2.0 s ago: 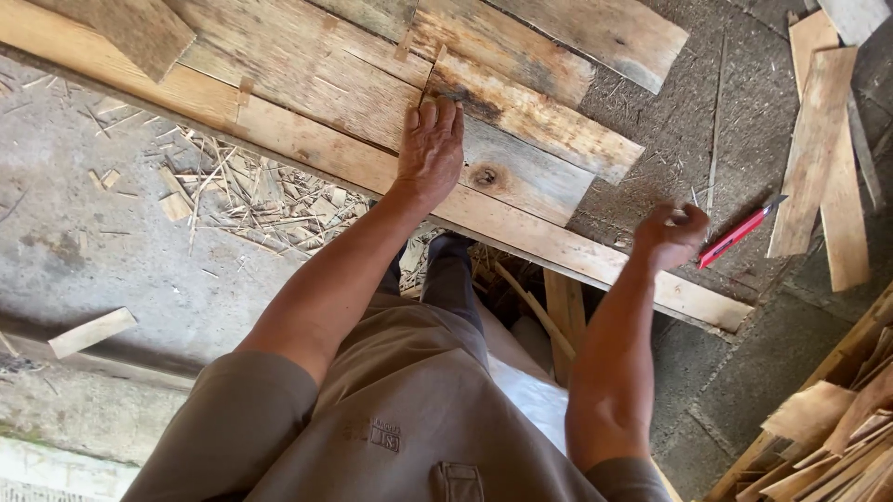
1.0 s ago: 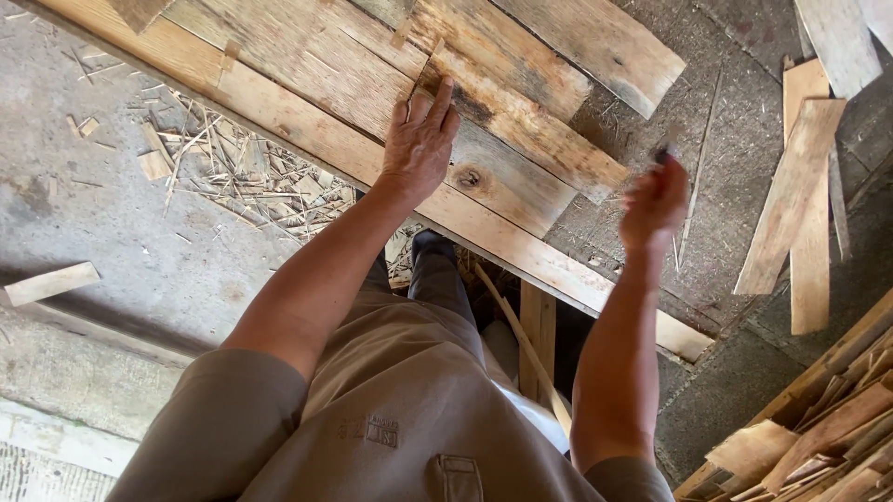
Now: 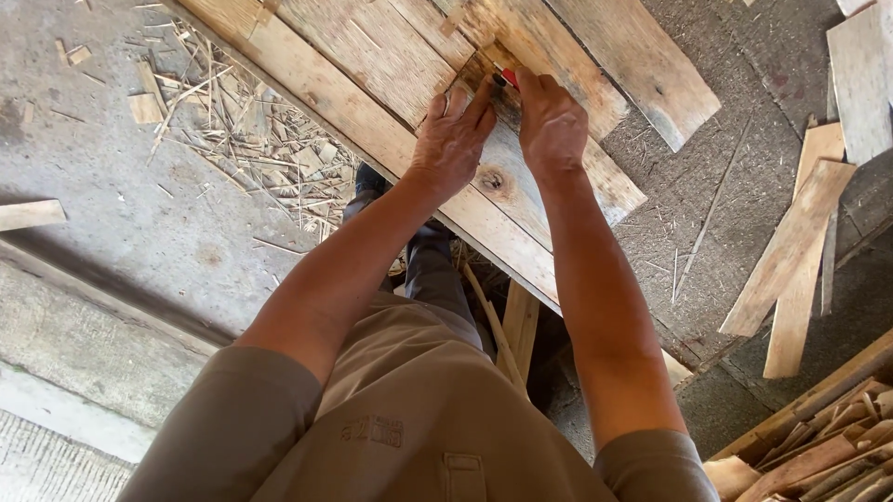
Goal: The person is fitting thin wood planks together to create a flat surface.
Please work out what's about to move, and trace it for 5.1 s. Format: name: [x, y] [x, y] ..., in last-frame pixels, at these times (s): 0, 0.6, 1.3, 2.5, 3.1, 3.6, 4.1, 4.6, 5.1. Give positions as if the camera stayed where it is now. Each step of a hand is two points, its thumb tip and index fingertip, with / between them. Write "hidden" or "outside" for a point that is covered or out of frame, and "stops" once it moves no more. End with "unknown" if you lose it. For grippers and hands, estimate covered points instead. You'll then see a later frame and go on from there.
red utility knife: [511, 79] [509, 76] [548, 79] [769, 179] [754, 165] [739, 177] [732, 182] [725, 192] [724, 202]
thin wood plank with dark stain: [579, 148] [582, 147] [540, 116] [686, 207] [675, 199] stops
left hand: [470, 145]/[491, 102] [470, 144]/[491, 97] [507, 136]/[485, 84] [624, 239]/[646, 224] [594, 267]/[643, 228] stops
right hand: [527, 90]/[526, 73] [533, 101]/[525, 76] [556, 95]/[557, 73] [722, 203]/[760, 169] [702, 187]/[734, 155] [696, 198]/[722, 164] [683, 204]/[714, 170] [681, 212]/[706, 178] [682, 217]/[705, 187]

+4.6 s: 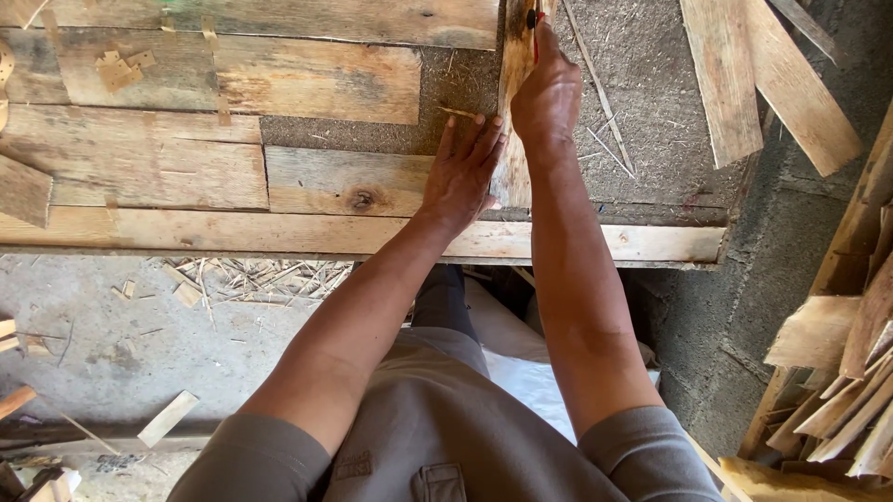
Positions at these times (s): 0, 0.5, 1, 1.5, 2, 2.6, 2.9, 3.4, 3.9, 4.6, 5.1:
red utility knife: [537, 39] [533, 56] [530, 84] [526, 107] [523, 134] [516, 169] [514, 178] [511, 205] [511, 240] [532, 79] [527, 79]
right hand: [553, 80]/[548, 23] [548, 88]/[547, 37] [541, 119]/[540, 68] [538, 149]/[533, 100] [532, 177]/[530, 130] [524, 213]/[522, 166] [514, 216]/[519, 180] [514, 239]/[516, 203] [511, 277]/[517, 234] [555, 111]/[545, 50] [542, 115]/[537, 62]

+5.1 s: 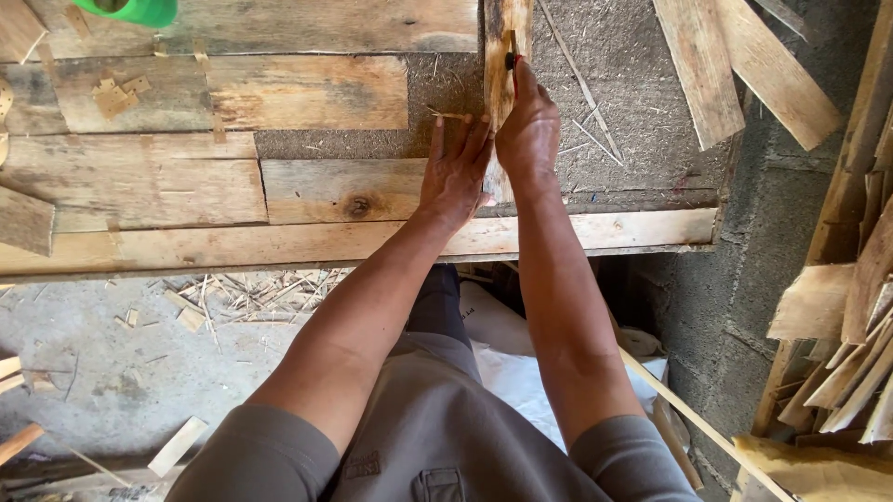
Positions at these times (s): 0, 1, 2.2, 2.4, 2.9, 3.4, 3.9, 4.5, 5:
red utility knife: [515, 77] [525, 234] [673, 141] stops
thin wood plank with dark stain: [501, 81] [504, 76] [505, 72] [489, 68] [506, 74] [499, 79] [284, 94] [214, 134] [200, 151]
narrow wood strip: hidden hidden [520, 57] [576, 77] [528, 67] [535, 84] [357, 93] [298, 127] [281, 139]
long thin wood sliver: [578, 77] [578, 77] [621, 65] [628, 63] [562, 87] [637, 74] [530, 129] [497, 133] [516, 122]
left hand: [488, 199]/[490, 128] [487, 200]/[491, 127] [492, 170]/[487, 161] [497, 162]/[489, 154] [511, 171]/[486, 132] [525, 165]/[512, 139] [354, 153]/[332, 129] [303, 199]/[282, 178] [290, 218]/[271, 201]
right hand: [532, 109]/[523, 60] [532, 248]/[530, 214] [602, 122]/[599, 135] [627, 144]/[631, 137] [580, 148]/[576, 151] [624, 158]/[618, 160] [555, 211]/[561, 208] [540, 202]/[548, 202] [538, 202]/[550, 202]

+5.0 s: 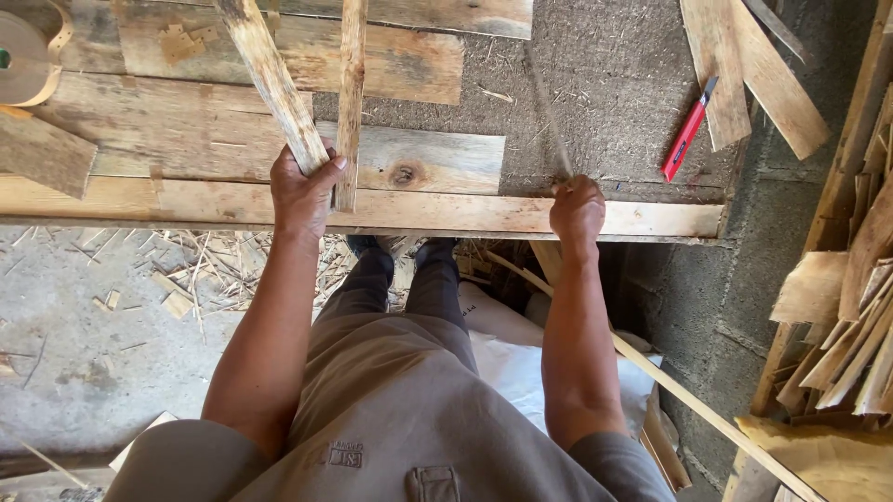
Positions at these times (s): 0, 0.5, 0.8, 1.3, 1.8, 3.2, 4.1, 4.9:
thin wood plank with dark stain: [272, 77] [262, 75] [261, 73] [235, 77] [166, 88] [307, 93] [380, 96] [450, 110]
narrow wood strip: [352, 81] [342, 76] [341, 72] [317, 68] [247, 75] [382, 53] [716, 0] [716, 0]
long thin wood sliver: [548, 112] [567, 107] [633, 99] [471, 30] [507, 48] hidden hidden hidden
left hand: [343, 162]/[327, 142] [335, 163]/[317, 142] [332, 160]/[315, 141] [319, 158]/[300, 141] [254, 142]/[227, 121] [375, 141]/[377, 144] [475, 122]/[473, 112] [390, 171]/[359, 142]
right hand: [559, 188]/[570, 188] [572, 186]/[580, 189] [597, 175]/[590, 180] [511, 98]/[522, 90] [523, 95]/[530, 95] [426, 178]/[422, 178] [498, 155]/[492, 154] [556, 117]/[550, 119]

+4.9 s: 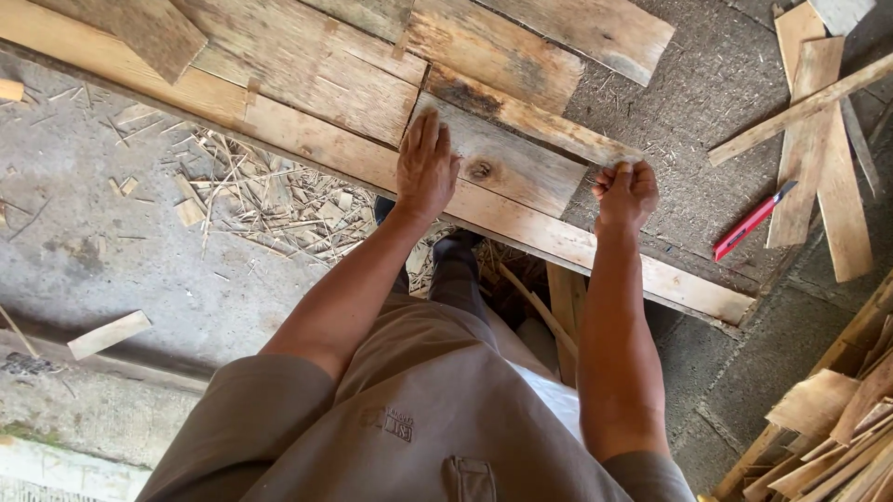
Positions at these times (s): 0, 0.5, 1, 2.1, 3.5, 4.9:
left hand: [456, 157]/[439, 119] [456, 156]/[442, 123] [457, 157]/[444, 125] [461, 156]/[443, 110] [408, 146]/[403, 112] [497, 155]/[483, 98]
right hand: [626, 162]/[621, 162] [618, 161]/[612, 160] [610, 165]/[618, 168] [589, 168]/[624, 159] [551, 201]/[571, 188] [582, 178]/[599, 139]

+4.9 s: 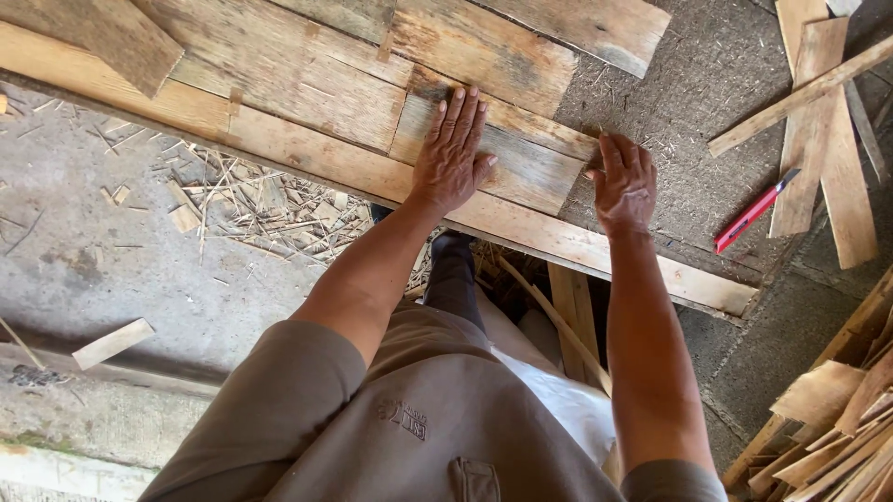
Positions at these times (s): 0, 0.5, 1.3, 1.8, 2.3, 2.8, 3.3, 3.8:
left hand: [497, 155]/[480, 98] [491, 154]/[480, 101] [491, 154]/[480, 100] [492, 152]/[480, 99] [490, 156]/[481, 103] [494, 160]/[484, 104] [538, 175]/[557, 136] [536, 177]/[558, 139]
right hand: [586, 175]/[602, 134] [596, 155]/[599, 134] [603, 146]/[594, 129] [595, 147]/[599, 136] [540, 167]/[584, 139] [541, 166]/[583, 136] [543, 166]/[586, 134] [651, 139]/[670, 131]

